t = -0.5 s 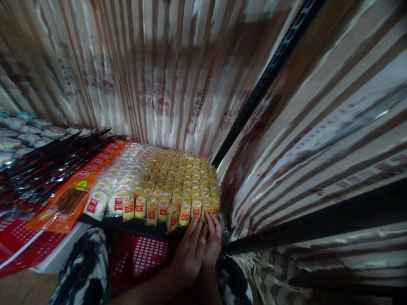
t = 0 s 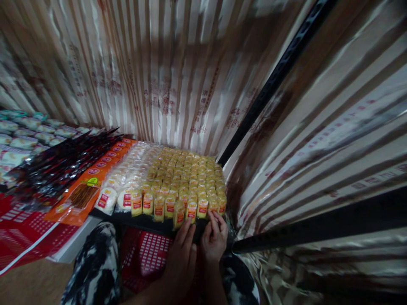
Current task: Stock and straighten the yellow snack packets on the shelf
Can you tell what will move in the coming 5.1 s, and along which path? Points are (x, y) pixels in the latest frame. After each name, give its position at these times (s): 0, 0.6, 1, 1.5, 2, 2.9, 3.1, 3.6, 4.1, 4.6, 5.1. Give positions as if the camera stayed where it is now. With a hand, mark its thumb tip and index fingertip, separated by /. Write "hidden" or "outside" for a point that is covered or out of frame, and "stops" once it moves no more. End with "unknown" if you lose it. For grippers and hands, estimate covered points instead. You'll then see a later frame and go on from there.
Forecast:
left hand: (190, 246)/(193, 227) (194, 237)/(198, 220) (189, 244)/(197, 229) (176, 239)/(180, 220) (177, 236)/(183, 221) (171, 230)/(175, 214) (168, 228)/(171, 211) (163, 228)/(165, 209) (151, 221)/(150, 201) (148, 220)/(146, 201) (143, 213)/(138, 197)
right hand: (211, 223)/(208, 212) (208, 221)/(207, 211) (207, 221)/(207, 212) (207, 221)/(207, 212) (207, 221)/(207, 211) (204, 220)/(207, 211) (202, 220)/(206, 209) (190, 228)/(200, 215) (187, 237)/(198, 222) (190, 238)/(198, 224) (191, 240)/(197, 226)

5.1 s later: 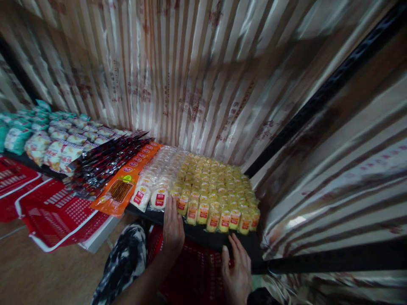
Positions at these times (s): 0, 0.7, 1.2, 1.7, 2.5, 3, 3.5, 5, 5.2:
left hand: (177, 215)/(173, 199) (183, 209)/(176, 194) (185, 206)/(179, 190) (187, 206)/(181, 191) (208, 285)/(206, 282) unknown
right hand: (224, 250)/(228, 237) (226, 238)/(229, 222) (197, 198)/(197, 186) (200, 199)/(201, 186) unknown

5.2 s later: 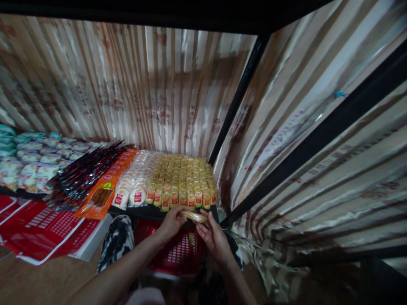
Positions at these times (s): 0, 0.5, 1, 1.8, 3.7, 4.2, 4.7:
yellow snack packet with red label: (194, 217) (197, 218) (199, 206) (216, 200) (215, 204) stops
left hand: (186, 220)/(190, 212) (193, 212)/(194, 204) (199, 207)/(202, 198) (217, 201)/(221, 200) (184, 234)/(185, 236) unknown
right hand: (208, 213)/(202, 211) (199, 222)/(201, 212) (201, 228)/(207, 214) (205, 217)/(214, 206) unknown

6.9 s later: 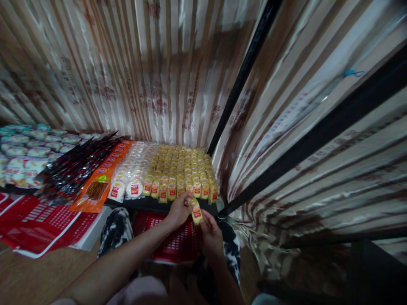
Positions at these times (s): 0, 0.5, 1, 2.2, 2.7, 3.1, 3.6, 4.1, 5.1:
yellow snack packet with red label: (196, 212) (207, 197) stops
left hand: (193, 207)/(194, 198) (204, 197)/(211, 190) (205, 195)/(211, 188) (163, 211)/(164, 200) (157, 205)/(159, 196) (159, 202)/(158, 197) (177, 205)/(176, 206) (195, 201)/(196, 203) (196, 199)/(196, 202)
right hand: (200, 218)/(201, 210) (202, 215)/(205, 203) (202, 213)/(205, 199) (172, 213)/(168, 204) (167, 208)/(163, 201) (167, 207)/(161, 202) (185, 217)/(181, 208) (200, 213)/(198, 204) (201, 213)/(200, 201)

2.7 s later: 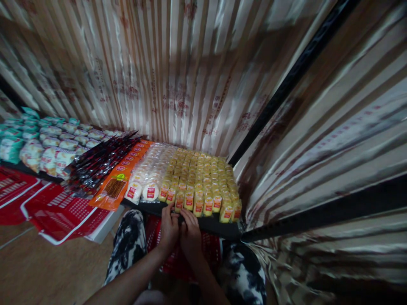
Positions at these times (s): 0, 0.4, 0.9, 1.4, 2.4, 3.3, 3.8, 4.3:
left hand: (173, 214)/(175, 205) (175, 211)/(174, 206) (196, 220)/(194, 220) (215, 217)/(215, 219) (216, 215)/(215, 217) (207, 223)/(212, 219) (199, 220)/(205, 216) (182, 218)/(191, 212)
right hand: (184, 220)/(179, 211) (184, 219)/(177, 212) (204, 235)/(199, 224) (220, 233)/(218, 222) (220, 232)/(220, 218) (227, 218)/(240, 209) (216, 204)/(232, 199) (219, 206)/(235, 201)

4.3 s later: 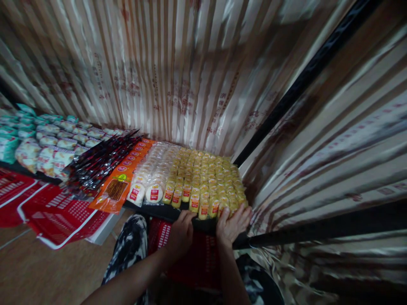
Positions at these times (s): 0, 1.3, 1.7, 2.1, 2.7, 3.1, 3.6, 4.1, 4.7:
left hand: (189, 222)/(197, 216) (185, 220)/(194, 204) (183, 219)/(194, 202) (184, 216)/(194, 202) (188, 210)/(194, 195) (175, 208)/(174, 196) (182, 206)/(182, 200) (179, 205)/(178, 200) (171, 197)/(166, 190)
right hand: (227, 209)/(244, 204) (197, 227)/(199, 213) (198, 224)/(199, 210) stops

